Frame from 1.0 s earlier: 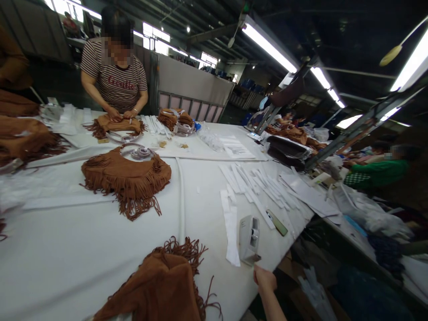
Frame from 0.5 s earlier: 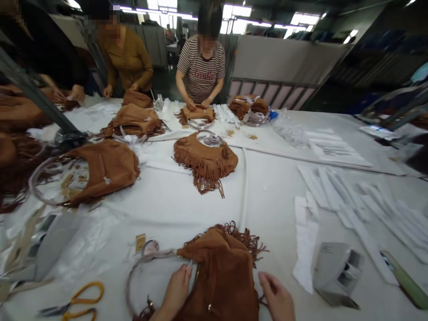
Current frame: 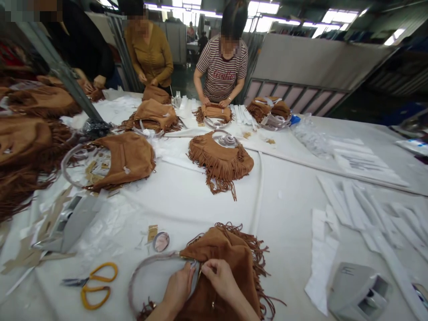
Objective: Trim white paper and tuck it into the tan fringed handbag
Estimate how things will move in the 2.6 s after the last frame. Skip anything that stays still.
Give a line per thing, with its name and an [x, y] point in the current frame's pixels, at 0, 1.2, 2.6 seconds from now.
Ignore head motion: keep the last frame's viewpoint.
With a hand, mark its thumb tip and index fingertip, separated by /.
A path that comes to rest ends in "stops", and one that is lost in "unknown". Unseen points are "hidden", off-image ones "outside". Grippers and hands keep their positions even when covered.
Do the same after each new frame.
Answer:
right hand: [205, 267]/[203, 274] [194, 258]/[198, 269] [197, 267]/[195, 264]

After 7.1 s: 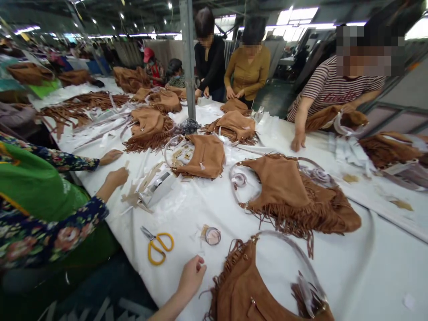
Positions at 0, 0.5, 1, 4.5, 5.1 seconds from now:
tan fringed handbag: hidden hidden outside [259, 314] [259, 314]
small white paper piece: hidden hidden hidden [197, 249] [191, 283]
left hand: [204, 265]/[206, 263] [223, 266]/[223, 268] [259, 258]/[248, 238] [206, 254]/[202, 251] [185, 276]/[188, 283]

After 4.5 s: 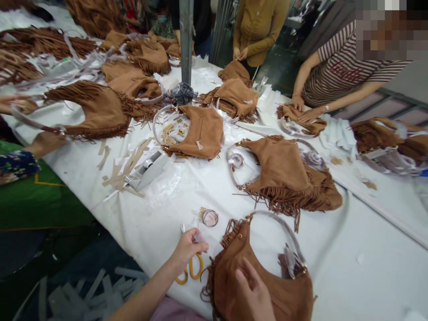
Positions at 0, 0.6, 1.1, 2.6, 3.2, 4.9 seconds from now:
yellow-handled scissors: [189, 261] [189, 261] [189, 261] [189, 261] [189, 261] [163, 314]
small white paper piece: [199, 238] [195, 272] [194, 280] [186, 283] [186, 288] [150, 279]
left hand: [209, 244]/[204, 239] [189, 268]/[191, 272] [188, 275]/[188, 279] [184, 282]/[180, 272] [179, 284]/[187, 287] [149, 270]/[152, 269]
right hand: [239, 273]/[242, 261] [200, 271]/[202, 279] [195, 285]/[197, 274] [189, 287]/[186, 281] [192, 287]/[200, 262] outside/[172, 320]

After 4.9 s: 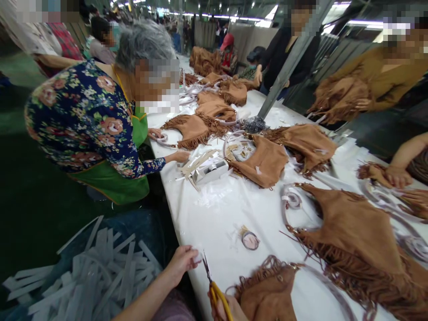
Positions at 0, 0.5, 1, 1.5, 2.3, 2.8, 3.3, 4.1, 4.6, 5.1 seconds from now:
yellow-handled scissors: [214, 287] [213, 285] [209, 283] [198, 284] [212, 256] stops
small white paper piece: [197, 258] [199, 257] [196, 257] [183, 262] [218, 275] hidden hidden outside outside outside
left hand: [200, 250]/[198, 251] [202, 251]/[202, 252] [199, 252]/[198, 254] [187, 255]/[184, 261] [217, 270]/[222, 274] [250, 259]/[251, 240] [276, 303]/[265, 299] outside outside outside
right hand: [217, 299]/[208, 304] [217, 294]/[209, 307] [204, 291]/[202, 298] [191, 286]/[197, 303] [217, 274]/[214, 280] unknown

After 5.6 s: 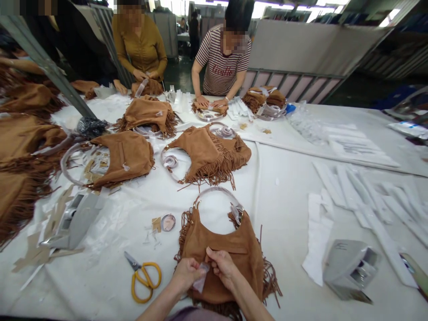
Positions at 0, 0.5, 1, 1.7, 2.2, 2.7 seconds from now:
small white paper piece: [201, 277] [203, 274] [205, 268] [206, 263] [207, 266] [205, 260]
left hand: [206, 270]/[199, 271] [208, 265]/[201, 268] [210, 252]/[206, 263] [209, 249]/[207, 258] [206, 254]/[206, 261] [206, 249]/[205, 254]
right hand: [207, 248]/[210, 260] [208, 247]/[210, 262] [216, 254]/[213, 245] [216, 250]/[212, 257] [217, 254]/[212, 260] [213, 258]/[206, 249]

